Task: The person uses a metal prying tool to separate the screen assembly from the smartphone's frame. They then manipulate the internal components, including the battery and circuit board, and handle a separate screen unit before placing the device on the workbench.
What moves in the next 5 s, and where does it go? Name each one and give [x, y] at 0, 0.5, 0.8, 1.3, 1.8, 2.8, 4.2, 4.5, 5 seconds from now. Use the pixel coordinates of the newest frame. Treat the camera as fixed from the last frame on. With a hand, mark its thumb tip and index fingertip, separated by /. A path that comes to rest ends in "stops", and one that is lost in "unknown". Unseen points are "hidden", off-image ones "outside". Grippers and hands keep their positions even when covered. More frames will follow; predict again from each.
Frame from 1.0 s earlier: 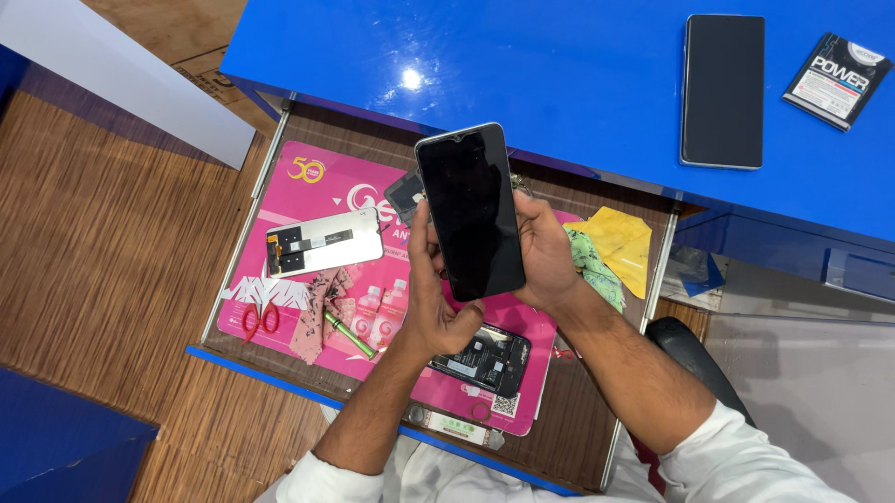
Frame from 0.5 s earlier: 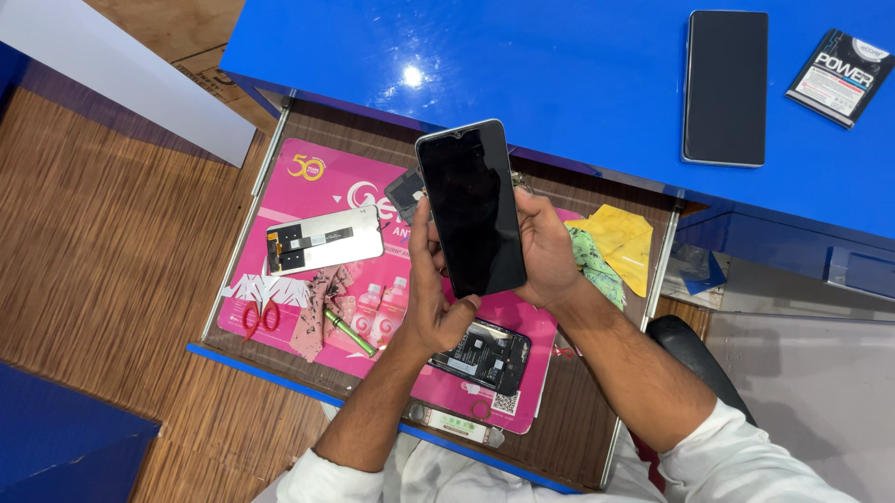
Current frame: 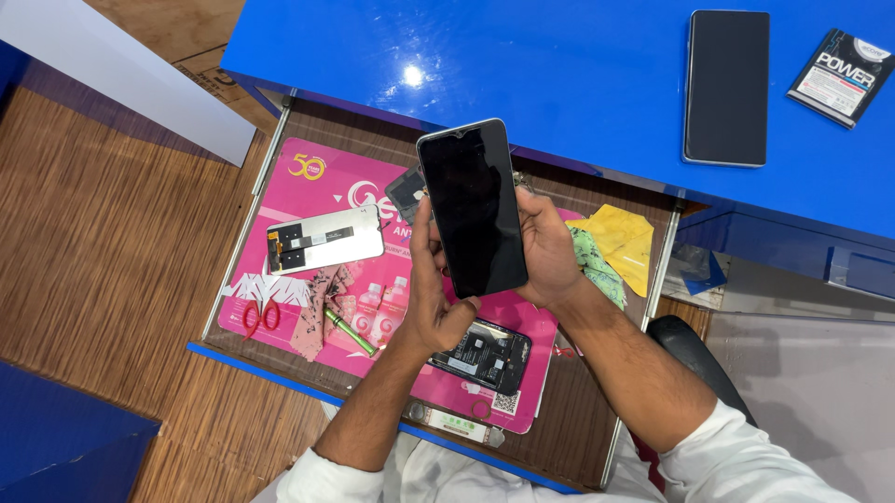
left hand: [465, 303]/[422, 200] [464, 303]/[421, 200] [465, 302]/[421, 201] [471, 299]/[419, 202] [475, 297]/[419, 207] [500, 286]/[417, 207] [460, 286]/[419, 205] [474, 294]/[420, 209] [461, 276]/[420, 210]

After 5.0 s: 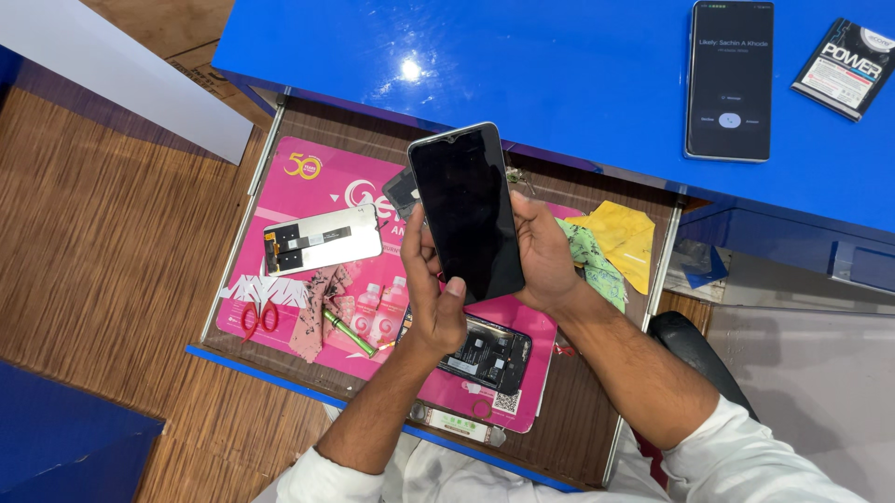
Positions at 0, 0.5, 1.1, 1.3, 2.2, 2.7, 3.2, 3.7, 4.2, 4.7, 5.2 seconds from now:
smartphone with silver frame and notched screen: [466, 212] [465, 213] [445, 240] stops
left hand: [459, 276]/[416, 209] [457, 282]/[416, 211] [391, 295]/[364, 197] [413, 293]/[388, 194] [410, 332]/[421, 253] [411, 332]/[423, 253] [445, 319]/[448, 236] [437, 338]/[434, 263] [419, 326]/[420, 252] [467, 317]/[453, 236] [495, 324]/[475, 244]
right hand: [515, 192]/[465, 200] [516, 192]/[464, 204] [487, 217]/[428, 237] [487, 219]/[432, 236] [498, 207]/[439, 222] [495, 207]/[442, 229] [493, 209]/[447, 224] [493, 207]/[443, 224] [494, 214]/[443, 232] [493, 214]/[448, 231] [496, 214]/[447, 225]

